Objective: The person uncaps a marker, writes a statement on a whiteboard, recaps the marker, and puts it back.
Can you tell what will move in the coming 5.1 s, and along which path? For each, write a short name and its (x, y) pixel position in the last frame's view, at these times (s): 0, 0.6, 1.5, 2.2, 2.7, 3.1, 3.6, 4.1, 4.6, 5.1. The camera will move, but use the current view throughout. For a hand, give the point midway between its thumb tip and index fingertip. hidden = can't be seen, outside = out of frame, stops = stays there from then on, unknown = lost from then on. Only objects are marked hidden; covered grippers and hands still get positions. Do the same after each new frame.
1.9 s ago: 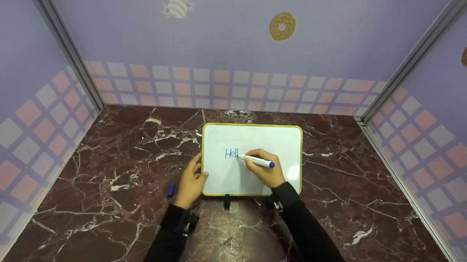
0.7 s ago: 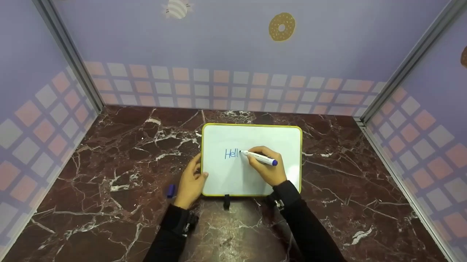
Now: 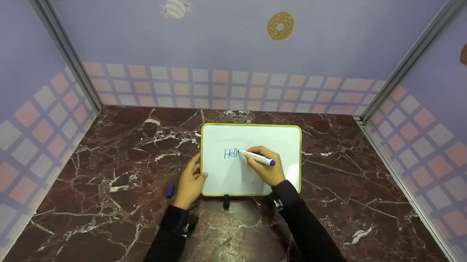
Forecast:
white marker with blue end: (258, 157) (258, 161) (262, 161) (261, 158) (259, 157) (259, 157) (258, 157) (264, 159) (269, 160) (268, 160)
right hand: (244, 151) (243, 155) (246, 155) (246, 152) (245, 151) (244, 151) (244, 151) (250, 152) stops

